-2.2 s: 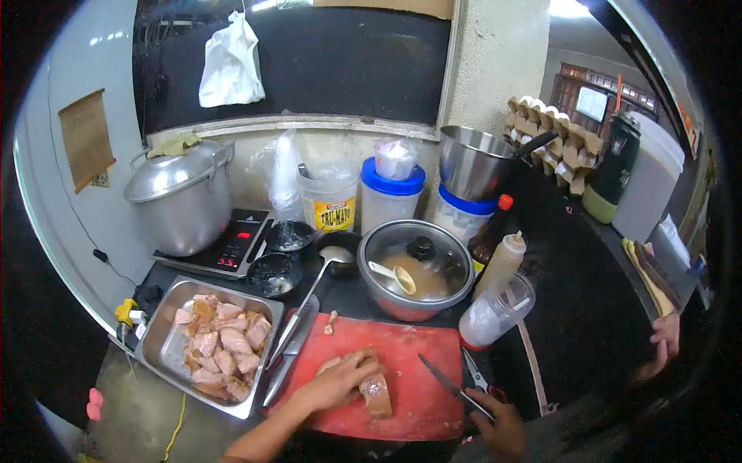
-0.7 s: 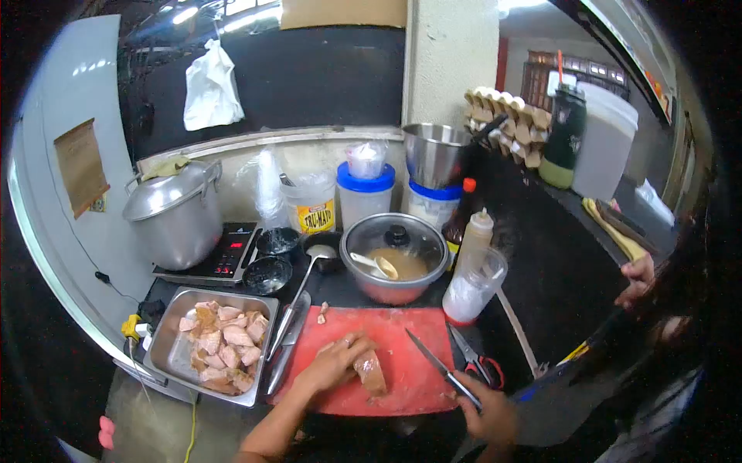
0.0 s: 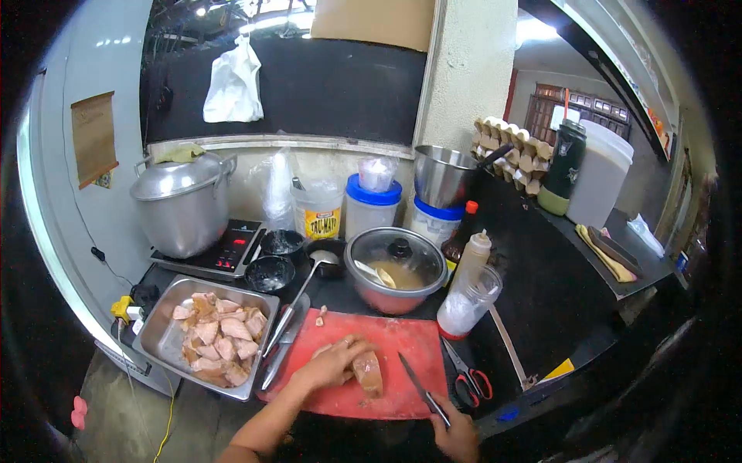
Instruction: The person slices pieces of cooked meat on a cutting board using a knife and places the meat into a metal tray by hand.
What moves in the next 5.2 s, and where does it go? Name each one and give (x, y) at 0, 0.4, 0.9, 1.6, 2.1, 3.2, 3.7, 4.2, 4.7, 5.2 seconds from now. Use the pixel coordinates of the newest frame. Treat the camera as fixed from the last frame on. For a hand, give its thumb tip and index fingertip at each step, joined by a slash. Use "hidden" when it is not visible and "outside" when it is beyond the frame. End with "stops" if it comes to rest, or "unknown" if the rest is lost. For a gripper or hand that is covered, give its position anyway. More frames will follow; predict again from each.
slim steel kitchen knife: (424, 392) (400, 393) (399, 392) (393, 391) (383, 397) (394, 399) (434, 395) (417, 407) (425, 408) (424, 413)
brown skin-on meat chunk: (368, 372) (372, 365) (370, 358) (364, 368) (365, 365) (381, 368) (383, 371) (381, 371) (383, 372) (379, 379)
left hand: (351, 373)/(375, 347) (359, 378)/(374, 340) (375, 370)/(367, 341) (373, 381)/(362, 356) (367, 377)/(361, 353) (375, 374)/(366, 347) (359, 386)/(385, 349) (361, 374)/(380, 351) (368, 383)/(386, 355) (360, 390)/(382, 360)
right hand: (434, 417)/(433, 398) (406, 415)/(408, 391) (404, 417)/(408, 391) (402, 432)/(405, 400) (386, 438)/(396, 405) (404, 437)/(408, 410) (438, 427)/(443, 406) (425, 433)/(429, 410) (432, 434)/(437, 411) (432, 438)/(435, 417)

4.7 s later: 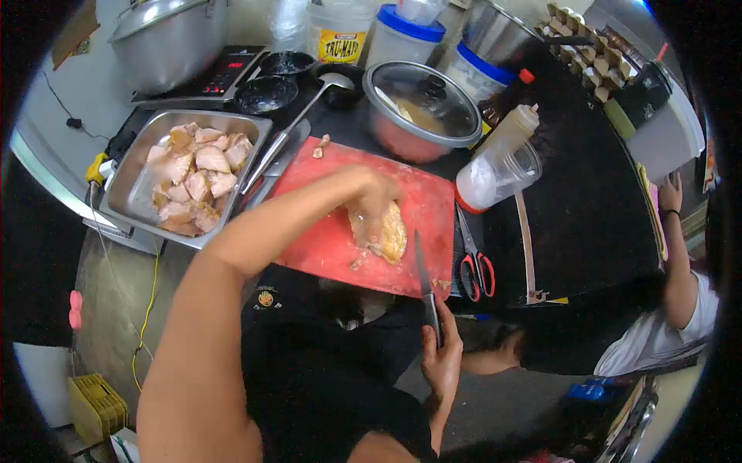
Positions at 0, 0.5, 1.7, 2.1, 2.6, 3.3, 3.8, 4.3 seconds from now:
slim steel kitchen knife: (427, 289) (424, 295) (418, 278) (417, 281) (419, 282) (400, 276) (401, 282) (410, 273)
left hand: (365, 241)/(391, 210) (353, 248)/(387, 214) (361, 234)/(386, 193) (350, 228)/(369, 188) (353, 223)/(388, 207) (372, 250)/(381, 206) (382, 247)/(396, 203) (363, 243)/(389, 192)
right hand: (428, 326)/(439, 298) (426, 331)/(435, 305) (421, 317)/(432, 285) (421, 325)/(432, 291) (425, 328)/(437, 293) (403, 323)/(414, 288) (413, 324)/(417, 298) (416, 316)/(426, 280)

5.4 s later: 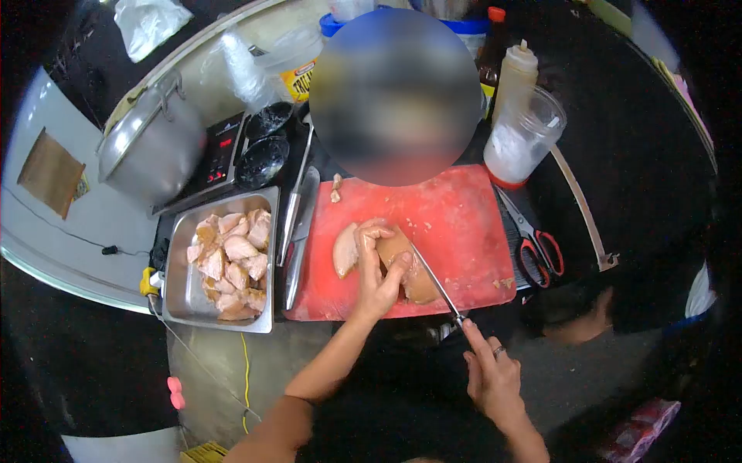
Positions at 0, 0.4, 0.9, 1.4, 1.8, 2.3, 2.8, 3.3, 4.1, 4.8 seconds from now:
slim steel kitchen knife: (446, 299) (443, 303) (443, 301) (437, 287) (424, 269) (421, 265) (427, 277) (430, 275) (421, 265) (434, 294)
right hand: (466, 356)/(468, 321) (461, 355)/(461, 321) (460, 352)/(461, 318) (454, 341)/(456, 304) (443, 322)/(442, 283) (448, 322)/(439, 278) (454, 337)/(448, 287) (465, 332)/(454, 284) (447, 303)/(432, 270) (453, 349)/(450, 303)

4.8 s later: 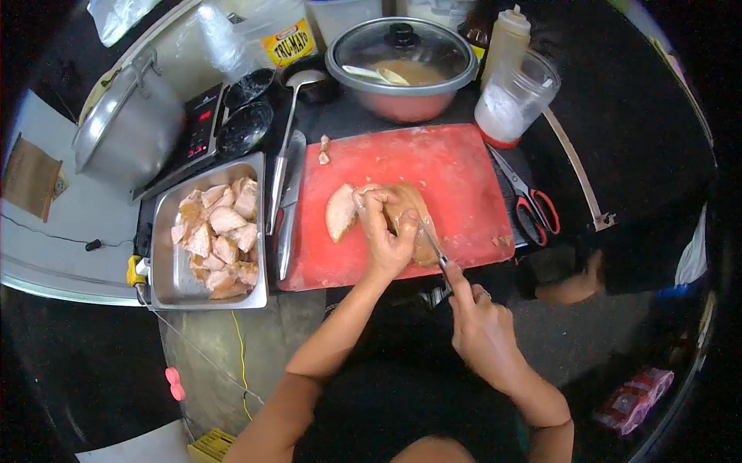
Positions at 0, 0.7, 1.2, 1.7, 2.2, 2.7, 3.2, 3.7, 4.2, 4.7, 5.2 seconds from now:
slim steel kitchen knife: (437, 251) (440, 258) (436, 238) (427, 223) (438, 237) (438, 238) (448, 246) (445, 248) (444, 248) (442, 247) (452, 260)
brown skin-on meat chunk: (415, 223) (415, 223) (416, 222) (415, 220) (418, 222) (417, 221) (428, 230) stops
left hand: (413, 213)/(393, 201) (414, 209)/(392, 200) (412, 208)/(392, 198) (410, 208)/(392, 199) (415, 211)/(395, 201) (418, 212)/(394, 193) (411, 240)/(429, 218) (407, 241)/(419, 222) (412, 241)/(422, 221) stops
right hand: (459, 308)/(454, 260) (450, 305)/(454, 271) (460, 284)/(453, 244) (452, 259)/(442, 228) (469, 290)/(458, 248) (464, 273)/(455, 245) (469, 281)/(463, 250) (473, 290)/(466, 253) (470, 287)/(456, 244) (460, 281)/(451, 250) (480, 310)/(473, 271)

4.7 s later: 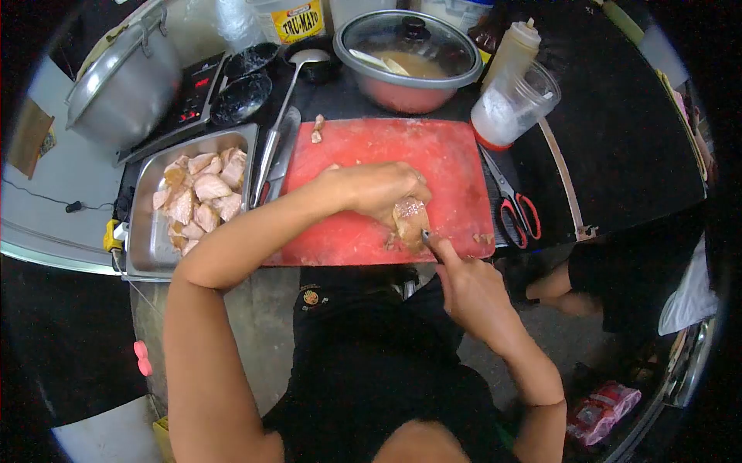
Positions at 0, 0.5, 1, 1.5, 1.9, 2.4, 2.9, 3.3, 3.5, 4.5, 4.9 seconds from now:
slim steel kitchen knife: (425, 236) (434, 250) (436, 258) (433, 261) (430, 261) (450, 265) (481, 258) (471, 250) (464, 243) (406, 237) (447, 268)
brown skin-on meat chunk: (410, 218) (411, 220) (411, 221) (411, 220) (412, 210) (414, 183) (420, 152) (435, 162) (431, 153) (453, 157) (454, 163)
left hand: (395, 226)/(405, 207) (397, 226)/(409, 207) (394, 226)/(406, 208) (395, 226)/(406, 206) (386, 222)/(406, 198) (387, 203)/(417, 154) (396, 183)/(406, 142) (422, 182)/(427, 157) (411, 178)/(419, 139) (439, 183)/(441, 143) (424, 142)/(422, 133)
right hand: (441, 272)/(435, 240) (458, 302)/(454, 263) (458, 308)/(455, 269) (445, 304)/(446, 268) (442, 301)/(442, 266) (476, 315)/(473, 282) (494, 303)/(499, 273) (483, 289)/(486, 261) (478, 281)/(479, 259) (432, 268)/(426, 251) (469, 300)/(462, 269)

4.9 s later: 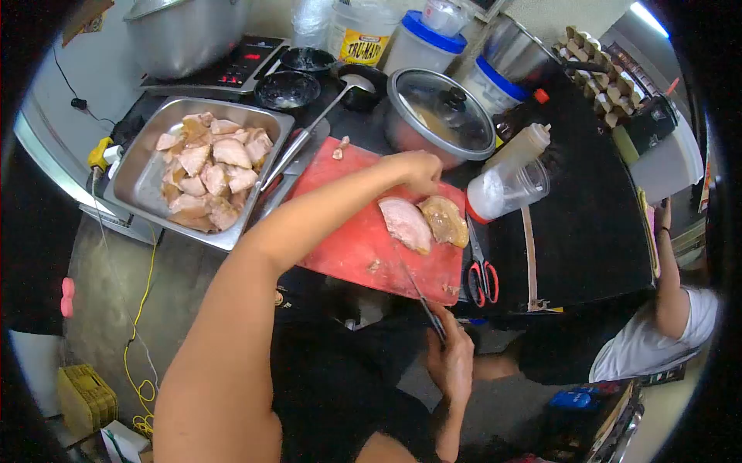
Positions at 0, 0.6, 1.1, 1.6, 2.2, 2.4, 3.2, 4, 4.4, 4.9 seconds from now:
slim steel kitchen knife: (423, 300) (415, 273) (413, 271) (415, 269) (415, 272) (414, 273) (412, 273) (414, 284) (438, 286) (432, 281)
pale pink meat slice: (406, 223) (406, 235) stops
left hand: (428, 194)/(428, 187) (382, 235)/(392, 217) (387, 239)/(392, 219) (388, 237)/(390, 218) (388, 236)/(393, 219) (389, 237)/(393, 220) (392, 239)/(394, 219) (396, 235)/(400, 212) (401, 248)/(410, 226) (398, 259)/(413, 243)
right hand: (434, 332)/(437, 303) (419, 310)/(428, 284) (419, 309)/(425, 282) (420, 308)/(425, 279) (419, 310)/(427, 281) (420, 313)/(424, 285) (418, 316)/(422, 285) (422, 337)/(427, 309) (440, 328)/(448, 301) (432, 318)/(441, 291)

